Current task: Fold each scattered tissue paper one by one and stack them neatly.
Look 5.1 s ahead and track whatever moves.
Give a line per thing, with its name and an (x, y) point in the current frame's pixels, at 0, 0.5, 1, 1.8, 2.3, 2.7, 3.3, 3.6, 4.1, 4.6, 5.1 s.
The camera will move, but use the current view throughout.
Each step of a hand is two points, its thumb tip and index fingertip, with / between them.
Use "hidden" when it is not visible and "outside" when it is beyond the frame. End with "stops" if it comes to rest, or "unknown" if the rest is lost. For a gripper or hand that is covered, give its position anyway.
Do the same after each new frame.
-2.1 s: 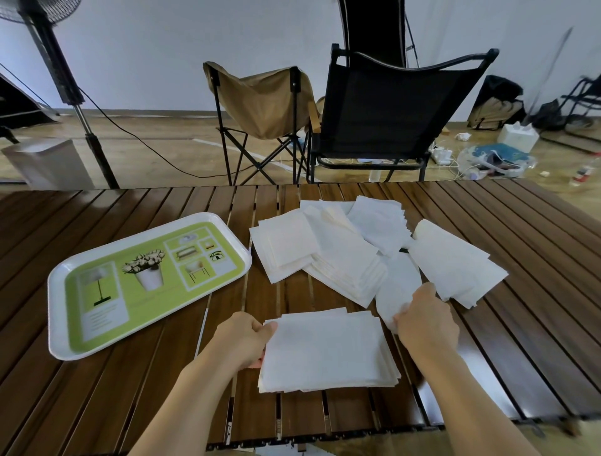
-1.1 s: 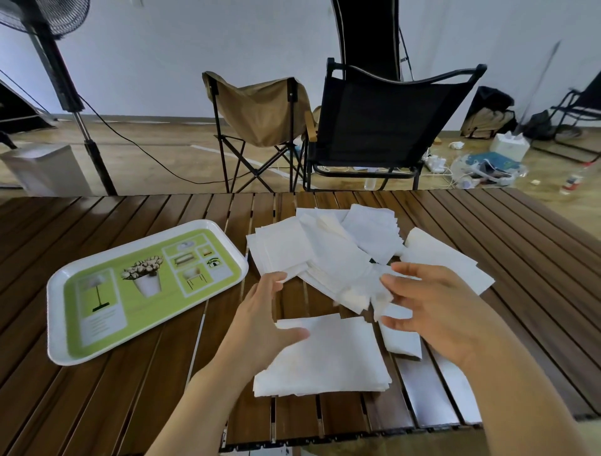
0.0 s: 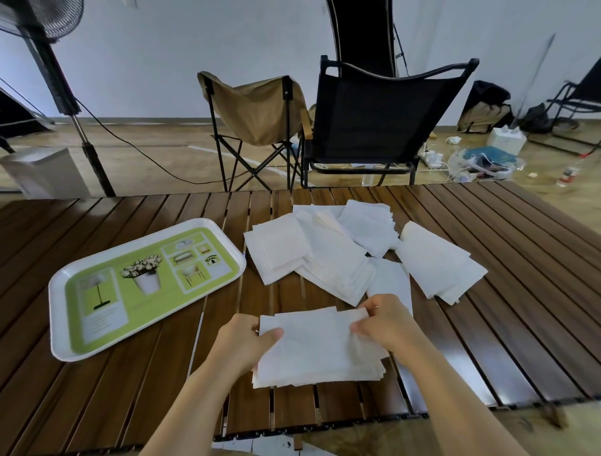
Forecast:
white tissue: (391, 284) (388, 294) (372, 288) (327, 324) (332, 302) (326, 328) (318, 345) stops
white tissue: hidden hidden (384, 284) (384, 284) (384, 284) (384, 284) (384, 284) (384, 284) (384, 284) (383, 298) (372, 287)
left hand: (279, 326)/(272, 331) (271, 312)/(257, 321) (269, 286)/(269, 289) (306, 316)/(295, 307) (311, 299)/(296, 286) (289, 302)/(293, 306) (286, 311)/(277, 309) (270, 320)/(261, 323) (267, 323)/(259, 323) (272, 308)/(255, 308) (273, 281)/(268, 272)
right hand: (351, 327)/(358, 317) (383, 305)/(388, 305) (379, 285)/(377, 274) (354, 265)/(354, 298) (361, 281)/(358, 275) (371, 323)/(376, 318) (365, 323)/(370, 322) (367, 328)/(373, 327) (370, 314)/(369, 318) (394, 313)/(395, 313) (388, 264)/(376, 251)

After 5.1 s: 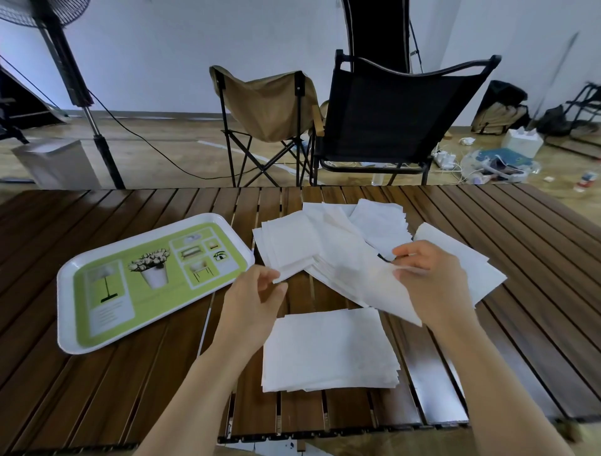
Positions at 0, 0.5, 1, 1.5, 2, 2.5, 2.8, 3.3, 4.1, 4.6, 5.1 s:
white tissue: (387, 290) (337, 304) (334, 301) (332, 323) (327, 346) (326, 350) (326, 350) (326, 350) (326, 350) (326, 350) hidden
white tissue: hidden hidden hidden hidden (343, 251) (343, 251) (342, 250) (342, 259) (341, 301) (321, 296) (334, 347)
left hand: (284, 280)/(278, 270) (315, 292)/(307, 278) (300, 277)/(301, 269) (297, 299)/(283, 314) (292, 327)/(278, 332) (273, 295)/(262, 293) (271, 291)/(273, 292) (279, 281)/(282, 277) (304, 266)/(290, 263) (279, 276)/(280, 281) (277, 336)/(270, 330)
right hand: (404, 267)/(392, 253) (373, 293)/(349, 288) (357, 310)/(356, 299) (363, 312)/(364, 313) (360, 339)/(370, 339) (364, 286)/(373, 275) (351, 275)/(348, 270) (361, 273)/(355, 280) (358, 268)/(365, 288) (365, 272)/(367, 289) (372, 344)/(374, 323)

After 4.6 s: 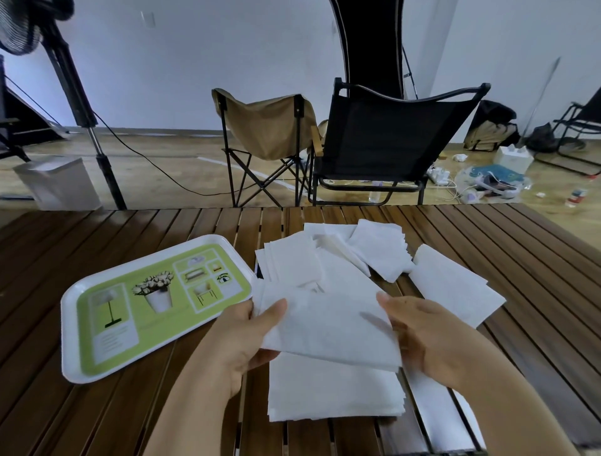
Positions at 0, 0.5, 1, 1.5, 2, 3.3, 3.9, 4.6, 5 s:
white tissue: (329, 325) (340, 374) stops
white tissue: hidden (350, 286) (350, 286) (350, 286) (350, 286) (344, 290) (331, 330) (335, 322) (344, 334)
left hand: (286, 304)/(286, 308) (282, 363)/(275, 355) (272, 365)/(267, 356) (276, 362)/(272, 359) (286, 363)/(273, 360) (314, 321)/(275, 259) (310, 297)/(307, 294) (300, 307)/(298, 306) (295, 301)/(291, 314)
right hand: (370, 300)/(372, 317) (377, 369)/(378, 348) (388, 355)/(392, 344) (392, 361)/(389, 353) (395, 351)/(390, 350) (378, 283)/(376, 276) (363, 303)/(365, 293) (374, 301)/(373, 297) (382, 301)/(383, 310)

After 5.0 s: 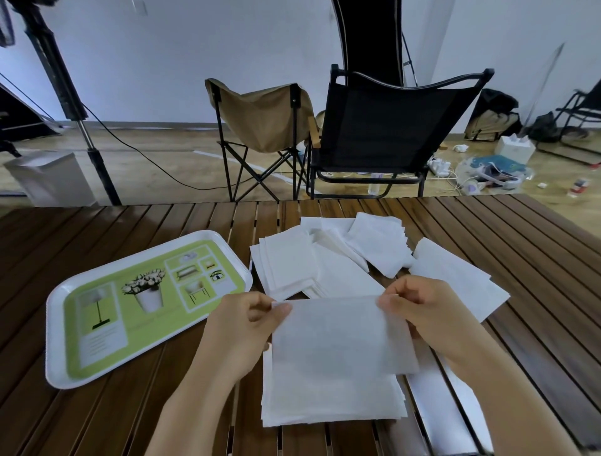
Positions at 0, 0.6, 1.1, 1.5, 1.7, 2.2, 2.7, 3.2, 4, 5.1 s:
white tissue: (340, 336) (334, 377) (332, 377) (331, 381) (331, 381) (331, 381) (331, 381) (331, 381) (331, 381) hidden
white tissue: hidden (347, 284) (347, 284) (344, 276) (323, 276) (334, 301) (326, 306) (333, 322) (331, 312) (332, 377)
left hand: (288, 301)/(284, 314) (283, 355)/(276, 355) (281, 346)/(275, 351) (278, 328)/(274, 310) (300, 323)/(285, 269) (312, 285)/(312, 282) (288, 268)/(289, 266) (318, 311)/(307, 290) (297, 296)/(293, 294) (286, 332)/(277, 333)
right hand: (381, 300)/(381, 309) (367, 341)/(375, 341) (355, 326)/(355, 329) (379, 306)/(369, 305) (378, 290)/(374, 287) (380, 270)/(379, 261) (359, 294)/(356, 274) (374, 310)/(362, 282) (381, 287)/(376, 290) (350, 331)/(352, 330)

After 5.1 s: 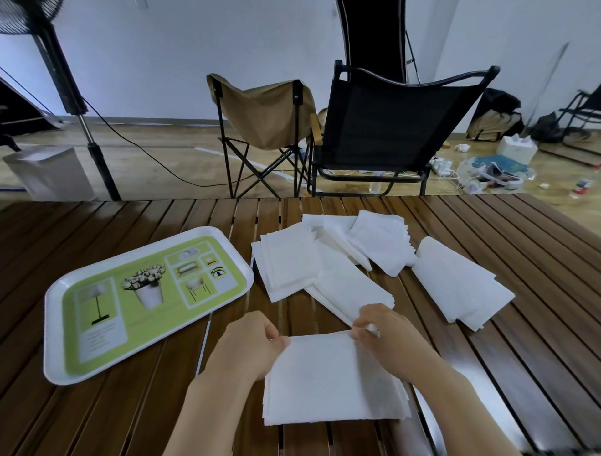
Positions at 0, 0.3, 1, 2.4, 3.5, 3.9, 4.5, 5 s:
white tissue: (350, 284) (349, 286) (368, 306) (333, 376) (336, 384) stops
white tissue: hidden hidden hidden (350, 285) (332, 286) (335, 290) (332, 314) (333, 328)
left hand: (288, 330)/(279, 331) (283, 321)/(277, 322) (314, 330)/(287, 257) (287, 362)/(271, 349) (315, 301)/(311, 269) (298, 262)/(300, 279) (312, 311)/(302, 285) (296, 298)/(289, 292)
right hand: (353, 329)/(354, 329) (373, 314)/(366, 327) (378, 283)/(375, 281) (372, 341)/(371, 325) (369, 275)/(364, 274) (397, 251)/(399, 248) (369, 303)/(367, 284) (377, 295)/(374, 286)

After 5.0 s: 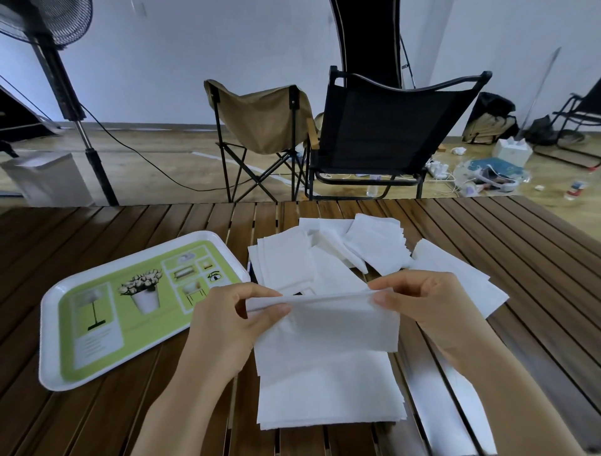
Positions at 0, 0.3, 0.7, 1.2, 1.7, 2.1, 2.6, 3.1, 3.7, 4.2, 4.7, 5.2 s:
white tissue: (325, 330) (330, 327) (332, 309) (333, 378) (331, 384) (331, 384) (331, 384) (331, 384) (331, 384) hidden hidden hidden
white tissue: hidden hidden hidden (346, 289) (346, 289) (336, 278) (330, 286) (320, 331) (336, 340) (344, 345) (333, 378) (332, 379)
left hand: (291, 302)/(284, 295) (294, 305)/(282, 285) (281, 290)/(277, 294) (281, 349)/(275, 351) (280, 334)/(271, 327) (285, 327)/(277, 297) (317, 313)/(279, 260) (288, 282)/(254, 258) (298, 314)/(298, 309) (283, 301)/(283, 319) (280, 338)/(271, 344) (276, 319)/(265, 312)
right hand: (371, 298)/(368, 289) (377, 300)/(374, 286) (385, 287)/(383, 297) (369, 348)/(376, 354) (361, 337)/(349, 354) (371, 301)/(367, 298) (381, 269)/(382, 263) (360, 313)/(353, 278) (374, 310)/(374, 302) (378, 303)/(384, 311) (357, 331)/(363, 325) (356, 330)/(350, 343)

